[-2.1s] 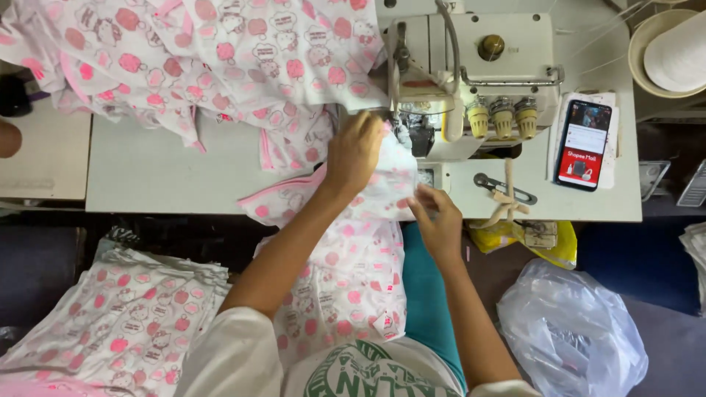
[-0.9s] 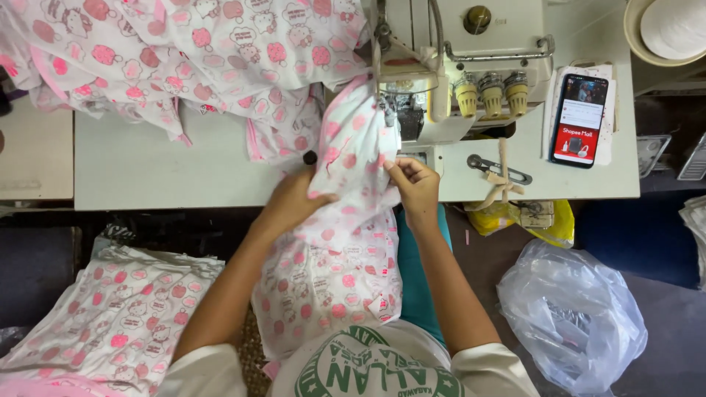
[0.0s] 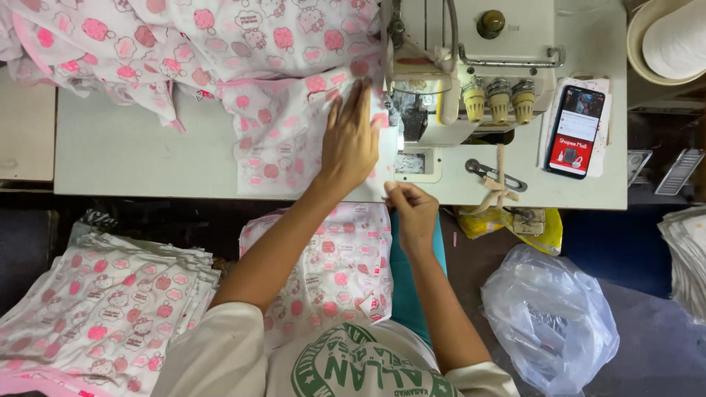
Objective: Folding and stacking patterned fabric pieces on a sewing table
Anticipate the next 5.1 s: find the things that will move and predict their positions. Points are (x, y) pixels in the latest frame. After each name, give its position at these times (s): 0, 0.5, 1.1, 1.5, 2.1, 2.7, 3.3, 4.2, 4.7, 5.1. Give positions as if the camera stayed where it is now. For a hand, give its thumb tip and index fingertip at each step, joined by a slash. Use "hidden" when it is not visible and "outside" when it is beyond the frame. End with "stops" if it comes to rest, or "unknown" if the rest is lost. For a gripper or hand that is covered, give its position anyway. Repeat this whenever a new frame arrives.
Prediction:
pink-trimmed printed white garment: (303, 132) (287, 64) (225, 74) (277, 81) (278, 163) stops
pink-trimmed printed white garment: (329, 270) (329, 270) (329, 270) (329, 270) (329, 270) (315, 289) (305, 334) outside outside hidden
left hand: (380, 121)/(369, 84) (357, 41)/(335, 11) (236, 23)/(235, 44) (256, 40)/(254, 52) (362, 215)/(361, 209) (361, 220)/(361, 209) (358, 251)/(352, 243) (251, 222)/(243, 227) (92, 328)/(68, 314) (203, 245)/(186, 245)
right hand: (387, 184)/(385, 188) (397, 147)/(402, 177) (442, 253)/(439, 268) (415, 293)/(426, 281) (387, 232)/(386, 229) (383, 221)/(378, 216) (367, 231)/(361, 225) (334, 308)/(344, 316) (357, 321)/(358, 312) (416, 309)/(422, 315)

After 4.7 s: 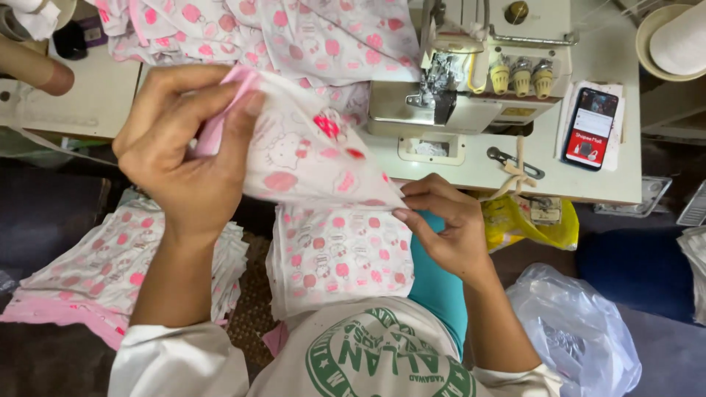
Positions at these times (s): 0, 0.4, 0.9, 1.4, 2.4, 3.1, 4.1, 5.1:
pink-trimmed printed white garment: (309, 149) (355, 184) (378, 170) (365, 157) (378, 132) (352, 119) (339, 65) (348, 44)
left hand: (250, 98)/(233, 92) (281, 134)/(270, 129) (327, 136)/(321, 125) (407, 79)/(403, 68) (382, 72)/(374, 54) (413, 126)/(406, 99) (363, 32)/(345, 14) (359, 159)/(357, 159)
right hand: (398, 210)/(398, 207) (448, 204)/(453, 210) (473, 217)/(481, 214) (436, 182)/(450, 167) (416, 134)/(419, 143) (408, 184)/(408, 189) (445, 152)/(448, 175) (383, 283)/(379, 276)

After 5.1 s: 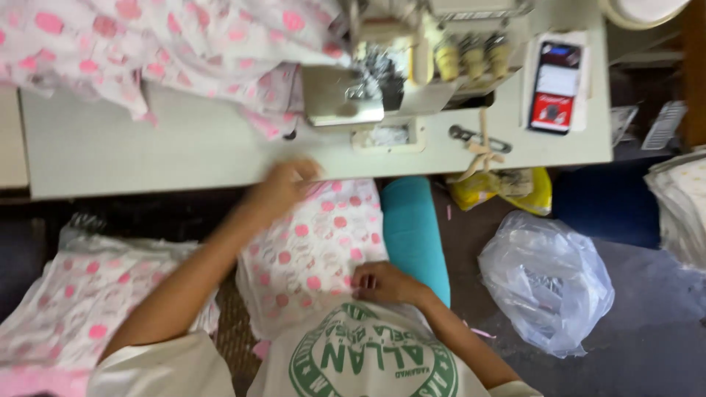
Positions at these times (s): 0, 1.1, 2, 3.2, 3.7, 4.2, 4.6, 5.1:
pink-trimmed printed white garment: (314, 251) (316, 254) (315, 251) (320, 269) (303, 276) (286, 246) (309, 241) (309, 175)
left hand: (308, 173)/(307, 175) (364, 239)/(366, 240) (363, 241)/(365, 242) (359, 209)/(359, 205) (279, 202)/(275, 196) (191, 229)/(182, 220) (210, 224)/(196, 216) (349, 87)/(347, 80)
right hand: (358, 297)/(354, 290) (368, 187)/(370, 179) (365, 189)/(371, 186) (370, 214)/(373, 209) (363, 283)/(364, 279) (381, 287)/(391, 291) (402, 287)/(415, 283) (373, 168)/(389, 148)

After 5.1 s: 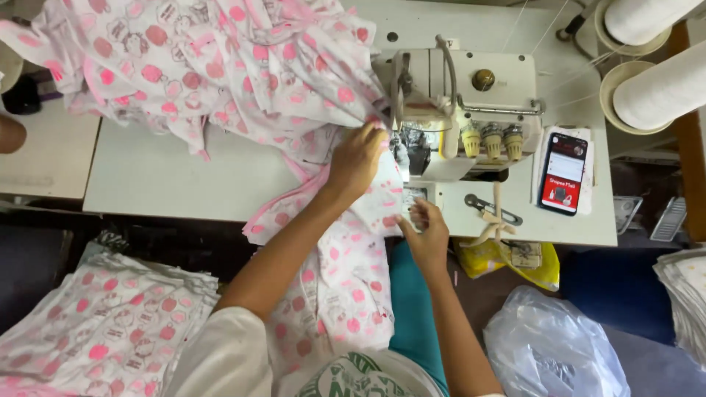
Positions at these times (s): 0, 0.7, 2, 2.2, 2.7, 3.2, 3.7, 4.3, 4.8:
pink-trimmed printed white garment: (336, 221) (354, 202) (323, 132) (326, 124) (330, 135) (326, 129) (322, 123) stops
left hand: (384, 149)/(384, 143) (372, 143)/(380, 134) (380, 115)/(369, 86) (367, 95)/(356, 66) (287, 109)/(276, 101) unknown
right hand: (397, 220)/(413, 205) (393, 213)/(397, 213) (400, 179)/(402, 201) (404, 186)/(403, 204) (440, 245)/(440, 260) (387, 295)/(386, 296) (390, 297)/(387, 290) (375, 230)/(389, 219) (381, 254)/(384, 249)

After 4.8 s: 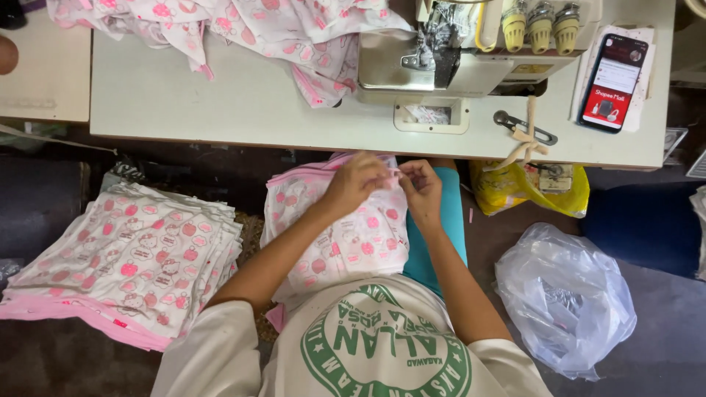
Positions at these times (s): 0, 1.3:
pink-trimmed printed white garment: (336, 226) (348, 217)
left hand: (390, 186)/(387, 182) (393, 140)/(388, 137)
right hand: (397, 174)/(400, 169) (397, 219)/(407, 221)

